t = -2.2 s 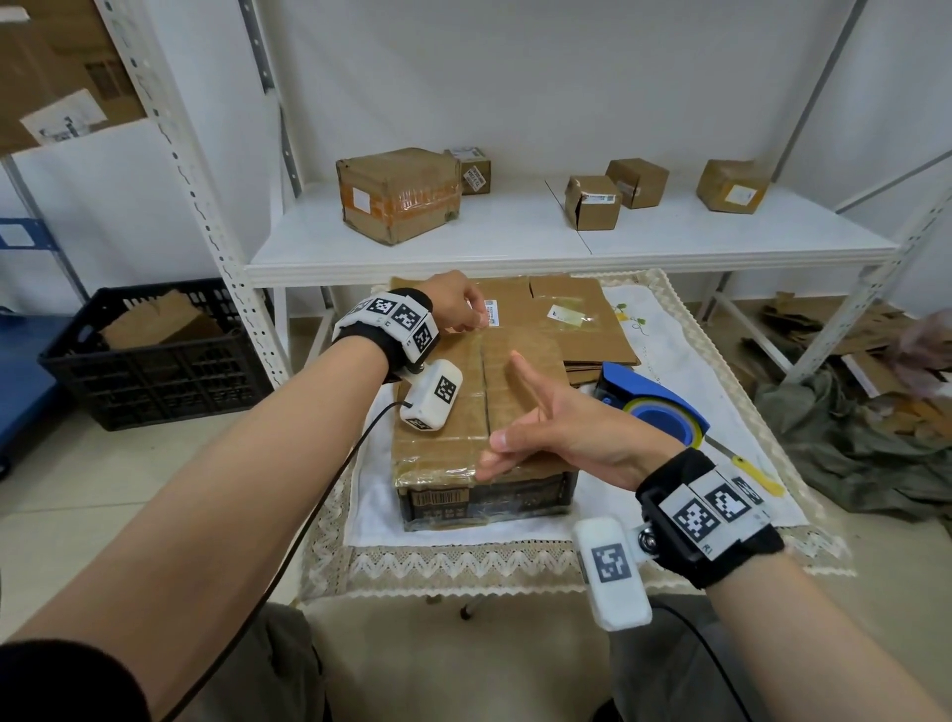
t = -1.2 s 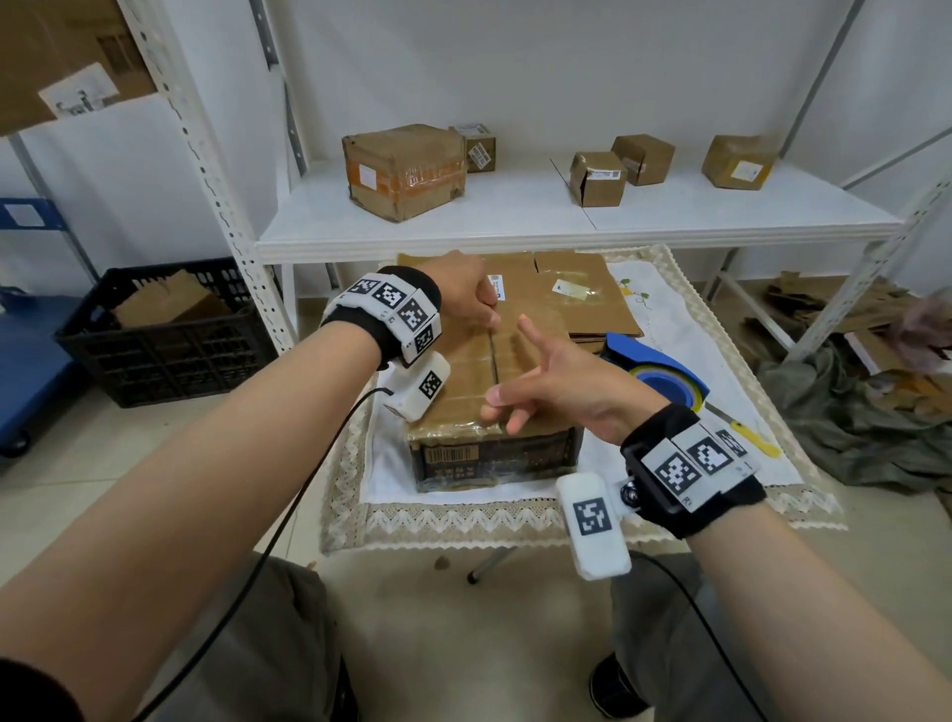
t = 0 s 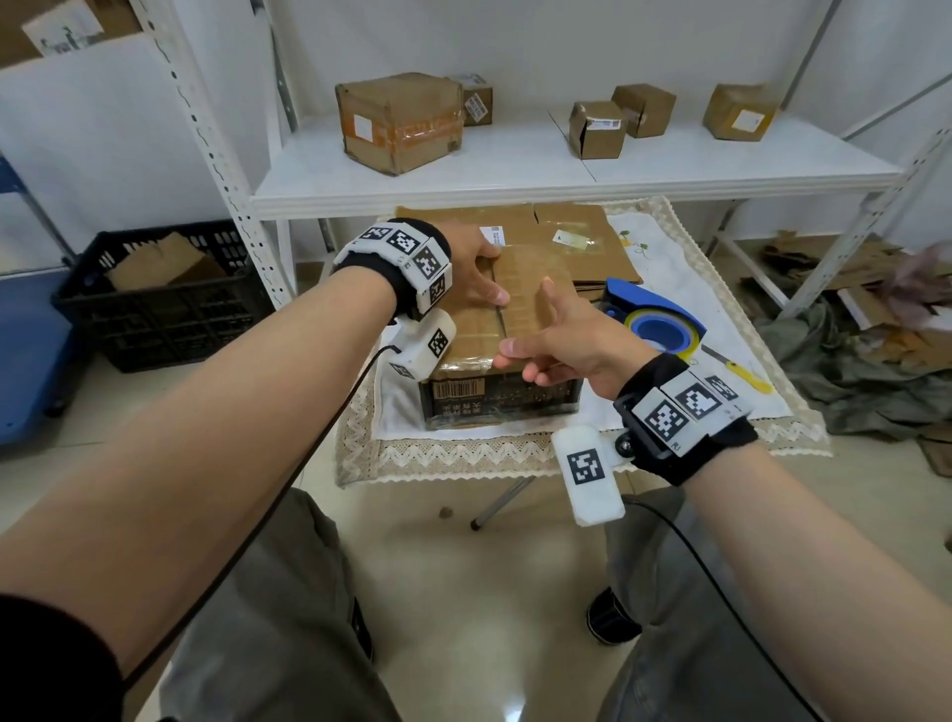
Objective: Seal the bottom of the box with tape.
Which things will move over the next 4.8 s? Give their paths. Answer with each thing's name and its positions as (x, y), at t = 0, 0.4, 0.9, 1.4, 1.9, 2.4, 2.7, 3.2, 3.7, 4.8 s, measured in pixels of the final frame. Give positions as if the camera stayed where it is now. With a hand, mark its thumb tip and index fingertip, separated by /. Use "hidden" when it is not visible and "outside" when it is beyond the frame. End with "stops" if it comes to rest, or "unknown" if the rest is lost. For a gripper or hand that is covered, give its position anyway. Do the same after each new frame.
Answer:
left hand: (510, 300)/(493, 255) (513, 289)/(495, 258) (476, 392)/(510, 268) (482, 372)/(512, 282) (488, 373)/(497, 263) (488, 382)/(495, 267) (489, 381)/(496, 267) (485, 366)/(498, 271) (493, 374)/(505, 272) (507, 373)/(507, 292)
right hand: (507, 348)/(555, 282) (501, 342)/(546, 276) (510, 336)/(554, 280) (505, 344)/(552, 270) (504, 356)/(548, 269) (501, 369)/(543, 264) (503, 369)/(549, 274) (507, 369)/(550, 272) (513, 375)/(565, 294) (520, 373)/(592, 283)

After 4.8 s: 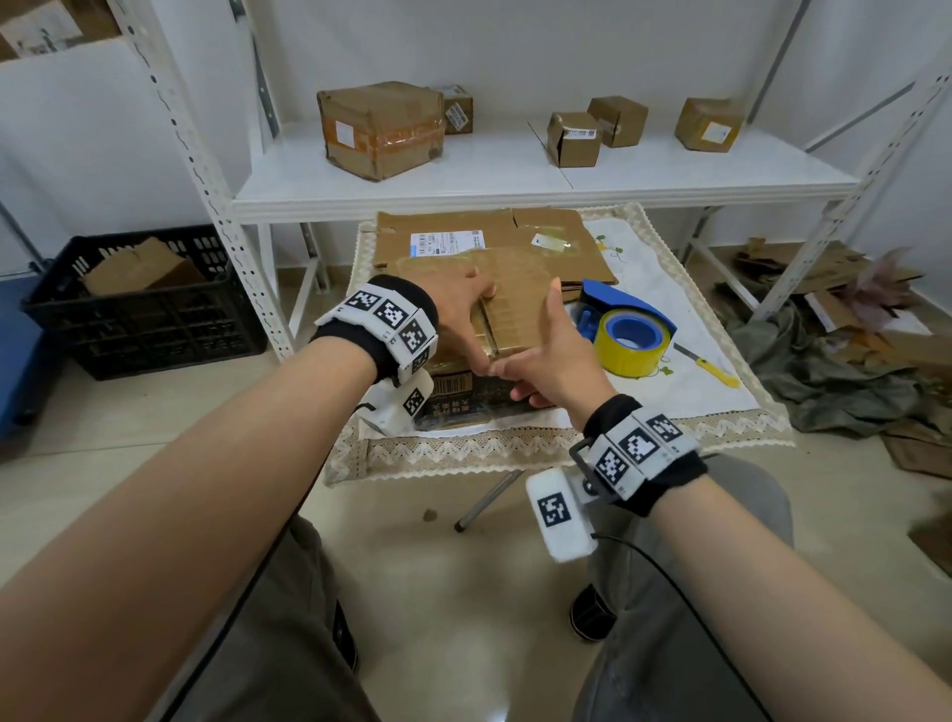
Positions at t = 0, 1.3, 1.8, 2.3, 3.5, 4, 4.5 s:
left hand: (485, 369)/(485, 292) (496, 366)/(488, 293) (483, 328)/(483, 267) (477, 294)/(455, 261) (462, 269)/(457, 255) (490, 312)/(468, 248) (486, 305)/(456, 245)
right hand: (498, 369)/(567, 282) (506, 350)/(552, 271) (466, 327)/(499, 253) (488, 353)/(483, 268) (481, 370)/(477, 254) (481, 366)/(473, 261) (561, 286)/(571, 290)

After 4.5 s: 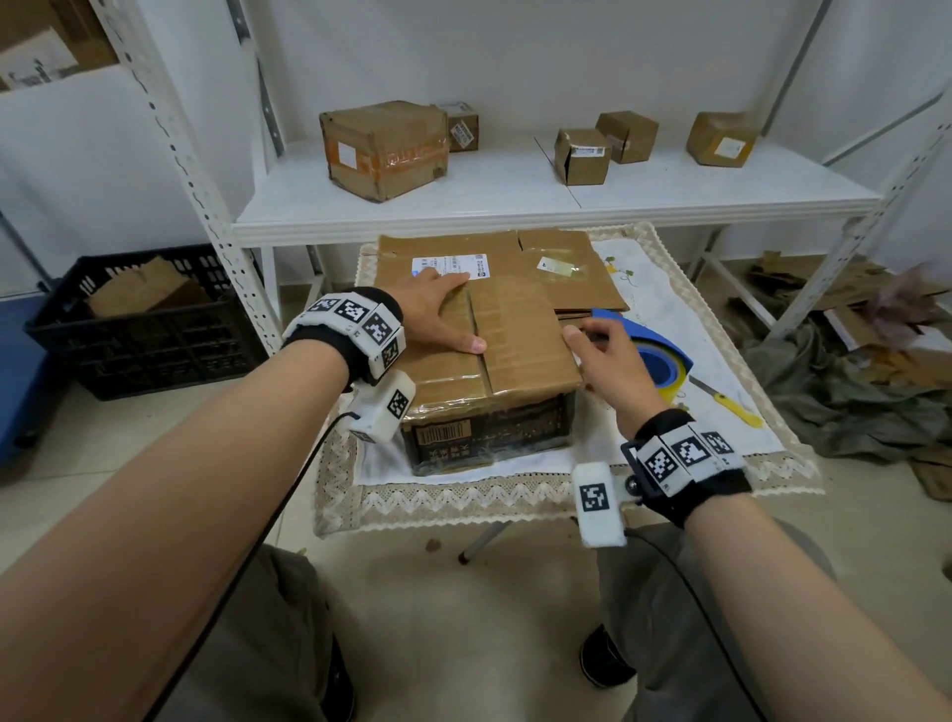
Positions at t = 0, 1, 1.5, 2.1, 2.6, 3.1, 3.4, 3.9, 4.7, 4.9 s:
brown cardboard box with black printed sides: (485, 372) (501, 286) (491, 317) (492, 367) (505, 379) (521, 325) (507, 320) (488, 354) (498, 357) (497, 355)
blue tape dispenser with yellowish roll: (654, 354) (654, 354) (654, 354) (654, 354) (654, 354) (654, 354) (654, 354) (654, 354) (632, 363) (635, 362)
left hand: (488, 344)/(458, 275) (447, 261)/(407, 243) (450, 289)/(402, 229) (418, 326)/(424, 345) (419, 326)/(441, 366) (426, 265)/(448, 306) (438, 315)/(432, 260) (443, 344)/(414, 267) (496, 311)/(501, 278) (496, 312)/(501, 279)
right hand: (568, 323)/(579, 325) (557, 310)/(501, 326) (554, 316)/(502, 332) (583, 334)/(562, 321) (575, 339)/(547, 354) (615, 310)/(567, 322) (561, 304)/(559, 283) (557, 317)/(576, 290) (653, 351)/(662, 332) (667, 361)/(669, 359)

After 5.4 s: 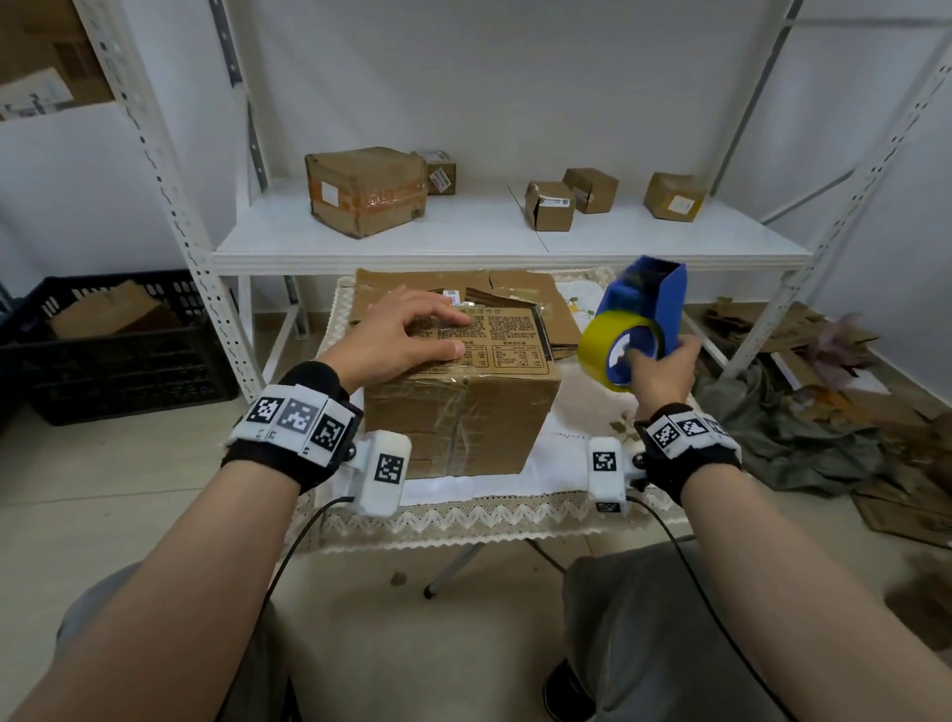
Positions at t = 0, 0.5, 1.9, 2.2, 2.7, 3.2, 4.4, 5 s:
blue tape dispenser with yellowish roll: (635, 320) (587, 301) (601, 301) (600, 320) (615, 304) (634, 363) (629, 459) (629, 459)
strip of clear tape: hidden hidden (472, 284) (435, 269) (500, 235) (569, 262) (536, 286) (460, 374)
left hand: (464, 344)/(469, 315) (500, 275)/(510, 310) (425, 271)/(410, 249) (359, 235)/(342, 216) (477, 160)/(468, 146) (582, 209)/(578, 187) (488, 225)/(482, 189) (381, 363)/(350, 298)
right hand: (632, 354)/(663, 344) (613, 316)/(611, 262) (593, 323)/(627, 258) (590, 342)/(617, 280) (587, 329)/(626, 259) (610, 342)/(643, 341) (583, 330)/(599, 271) (545, 369)/(560, 301)

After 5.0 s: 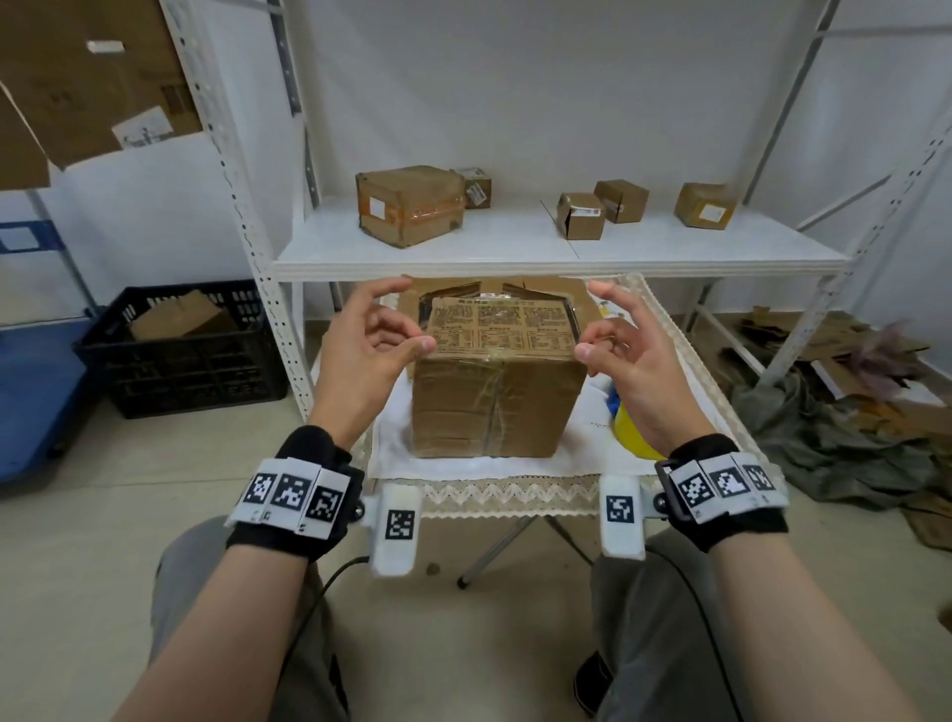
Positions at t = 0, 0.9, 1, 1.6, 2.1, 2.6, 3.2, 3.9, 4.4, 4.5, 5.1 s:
left hand: (434, 341)/(409, 285) (437, 354)/(416, 322) (438, 355)/(417, 322) (487, 363)/(443, 318) (486, 357)/(439, 319) (454, 342)/(445, 344) (481, 333)/(455, 339) (460, 335)/(452, 341) (454, 341)/(444, 333) (452, 342)/(445, 335) (454, 348)/(450, 345)
right hand: (577, 349)/(590, 289) (582, 363)/(598, 310) (581, 362)/(597, 312) (545, 361)/(578, 309) (552, 353)/(587, 307) (571, 341)/(589, 314) (543, 333)/(570, 307) (560, 335)/(571, 317) (565, 336)/(596, 323) (565, 338)/(597, 324) (570, 347)/(586, 328)

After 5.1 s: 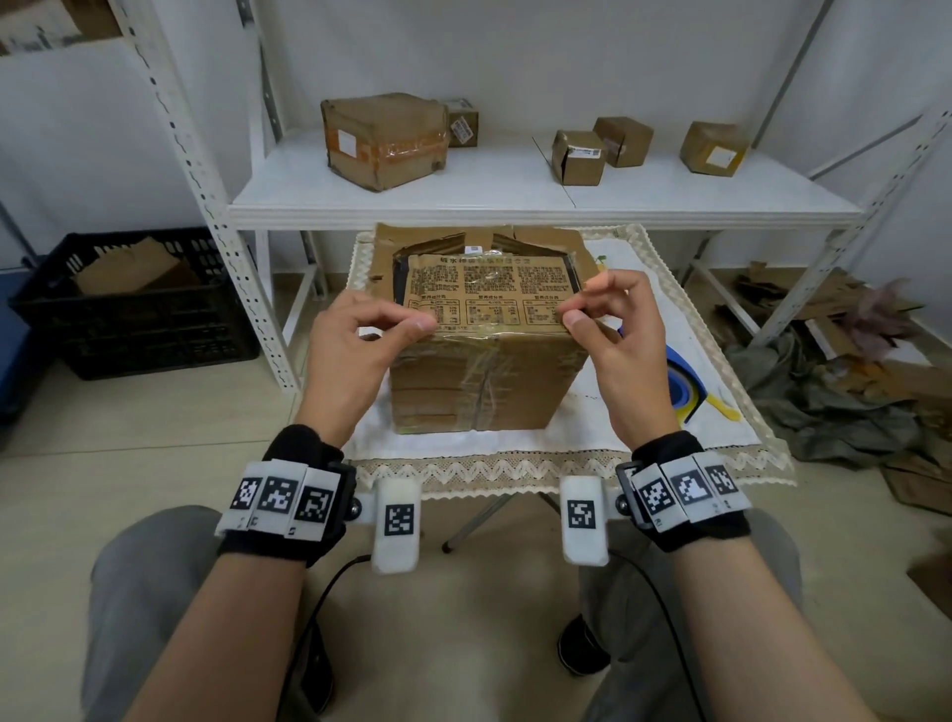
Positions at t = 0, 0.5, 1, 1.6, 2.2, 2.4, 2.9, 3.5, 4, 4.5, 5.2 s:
brown cardboard box with black printed sides: (486, 342) (486, 338) (487, 337) (491, 336) (471, 333) (457, 329) (502, 239) (481, 272) (484, 343) stops
blue tape dispenser with yellowish roll: (683, 386) (683, 386) (683, 386) (683, 386) (683, 386) (683, 386) (683, 386) (683, 386) (683, 386) (683, 386) (645, 374)
left hand: (432, 317)/(428, 313) (434, 324)/(430, 315) (412, 323)/(431, 314) (570, 316)/(514, 307) (545, 303)/(501, 255) (529, 290)/(484, 247) (438, 144)/(420, 154) (335, 291)/(365, 279) (369, 344)/(392, 345) (490, 319)/(487, 311) (489, 324)/(488, 318)
right hand: (572, 315)/(591, 292) (560, 329)/(574, 299) (580, 332)/(583, 305) (574, 329)/(620, 269) (572, 340)/(547, 360) (560, 342)/(532, 364) (589, 285)/(595, 264) (593, 283)/(622, 257) (565, 305)/(589, 265) (609, 273)/(618, 257) (681, 384)/(680, 361)

